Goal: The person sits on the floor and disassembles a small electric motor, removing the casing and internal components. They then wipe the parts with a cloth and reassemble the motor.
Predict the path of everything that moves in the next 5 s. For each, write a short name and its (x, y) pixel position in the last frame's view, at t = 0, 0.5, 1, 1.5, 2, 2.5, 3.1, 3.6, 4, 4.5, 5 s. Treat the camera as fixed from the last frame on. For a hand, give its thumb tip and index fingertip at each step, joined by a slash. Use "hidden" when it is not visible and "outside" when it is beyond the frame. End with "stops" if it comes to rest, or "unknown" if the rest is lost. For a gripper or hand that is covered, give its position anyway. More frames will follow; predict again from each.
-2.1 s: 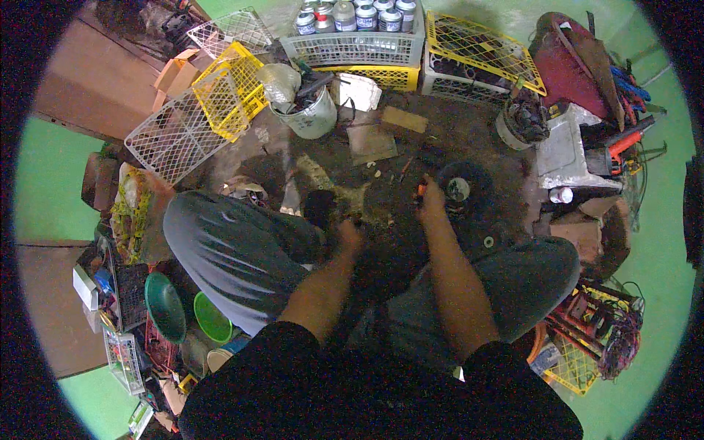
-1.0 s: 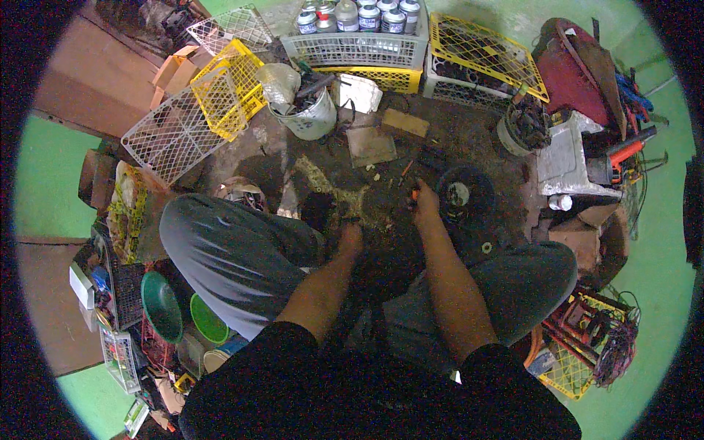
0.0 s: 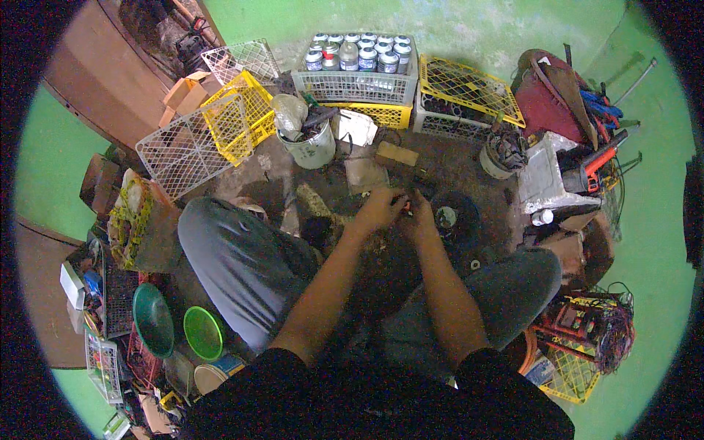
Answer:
orange and black plastic part: (407, 207) (417, 222) (414, 226) (412, 223) (413, 224) (404, 220) (400, 230) (393, 244) (404, 234) (405, 226) (408, 207)
left hand: (405, 202)/(403, 197) (378, 219)/(371, 211) (383, 244)/(373, 227) (382, 242)/(380, 238) (380, 214)/(370, 208) (404, 218)/(403, 212) (371, 214)/(363, 212) (384, 223)/(371, 210) (389, 220)/(387, 206) (384, 215)/(378, 210) (408, 201)/(407, 193)
right hand: (414, 192)/(402, 190) (418, 207)/(409, 206) (418, 213)/(410, 213) (417, 209)/(410, 212) (415, 209)/(409, 211) (413, 199)/(399, 202) (407, 214)/(402, 220) (399, 231)/(397, 236) (408, 221)/(404, 228) (409, 212)/(401, 215) (420, 193)/(407, 192)

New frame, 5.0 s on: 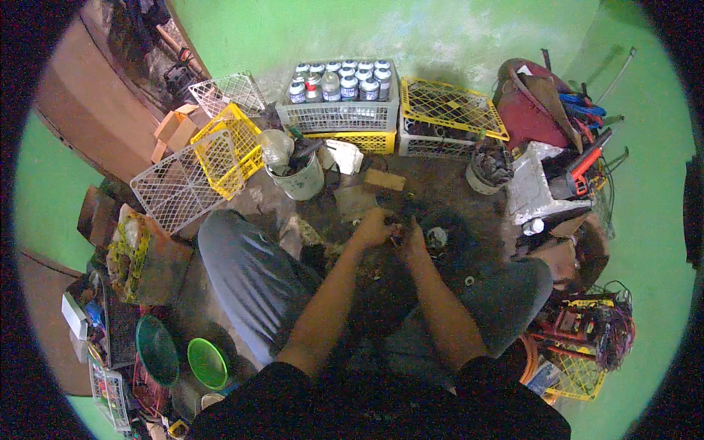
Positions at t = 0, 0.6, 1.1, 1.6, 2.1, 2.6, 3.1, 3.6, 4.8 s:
orange and black plastic part: (398, 232) (408, 215) (411, 199) (413, 196) (415, 206) (377, 169) (329, 150) hidden hidden
handful of small scrap pieces: (392, 222) (397, 223) (405, 218) (410, 212) (407, 218) (351, 199) (268, 169) (304, 161) hidden
left hand: (398, 227)/(396, 219) (399, 229)/(403, 215) (387, 190)/(413, 187) (407, 189)/(420, 185) (405, 195)/(417, 198) (342, 188)/(357, 182) (254, 163)/(268, 152) (276, 151)/(283, 145) (275, 151)/(291, 143)
right hand: (409, 217)/(396, 217) (414, 203)/(405, 201) (420, 188)/(414, 186) (432, 193)/(433, 174) (414, 219)/(421, 197) (381, 177)/(386, 161) (328, 153)/(334, 141) (316, 154)/(318, 149) (312, 135)/(317, 129)

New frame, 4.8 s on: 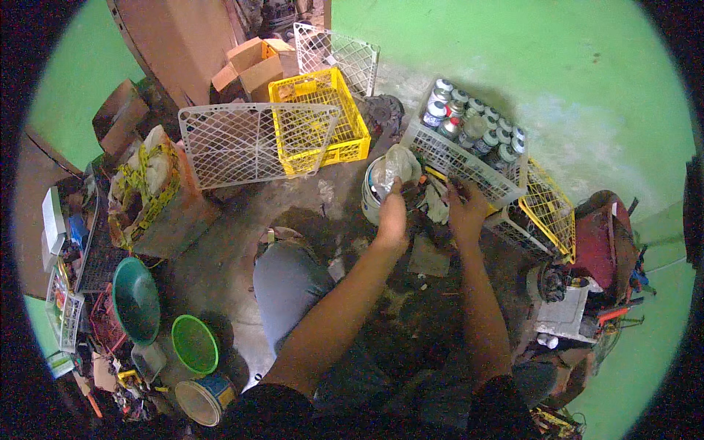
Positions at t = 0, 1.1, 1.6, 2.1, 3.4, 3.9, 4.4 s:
brown basin of scrap parts: (280, 241) (280, 241) (280, 241) (280, 241) (280, 241) (280, 241) (274, 269)
left hand: (399, 178)/(419, 177) (433, 160)/(444, 166) (331, 174)/(320, 146) (258, 195)/(250, 172) (285, 246)/(273, 227) (281, 248)/(264, 228) (229, 262)/(223, 256)
right hand: (449, 186)/(454, 180) (473, 257)/(469, 227) (440, 193)/(426, 161) (353, 199)/(344, 177) (325, 219)/(326, 211) (297, 237)/(294, 231) (299, 242)/(295, 235)

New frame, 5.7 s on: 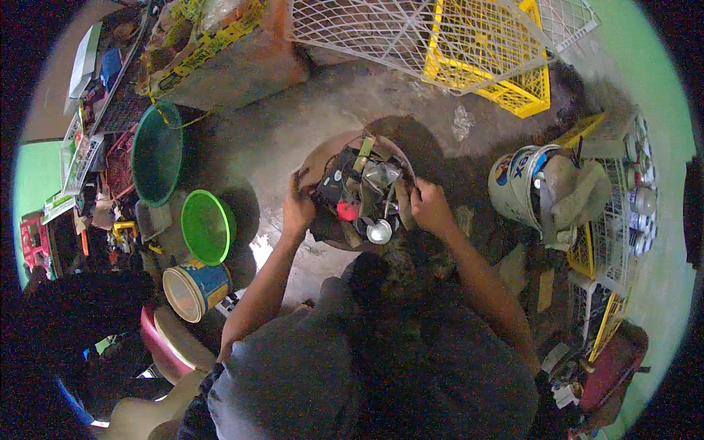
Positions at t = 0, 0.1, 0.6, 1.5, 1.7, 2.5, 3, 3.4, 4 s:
brown basin of scrap parts: (357, 191) (367, 185) (421, 155) stops
left hand: (310, 185)/(306, 170) (315, 180)/(315, 160) (366, 134)/(364, 119) (373, 231)/(382, 207) (374, 236)/(388, 214) (375, 251)/(395, 236) (382, 251)/(396, 231) (404, 185)/(409, 166) (385, 234)/(396, 225)
right hand: (412, 188)/(411, 182) (423, 186)/(421, 179) (471, 186)/(475, 173) (443, 285)/(454, 268) (438, 287)/(443, 272) (430, 286)/(422, 272) (431, 275)/(431, 261) (436, 198)/(444, 185) (460, 313)/(461, 299)

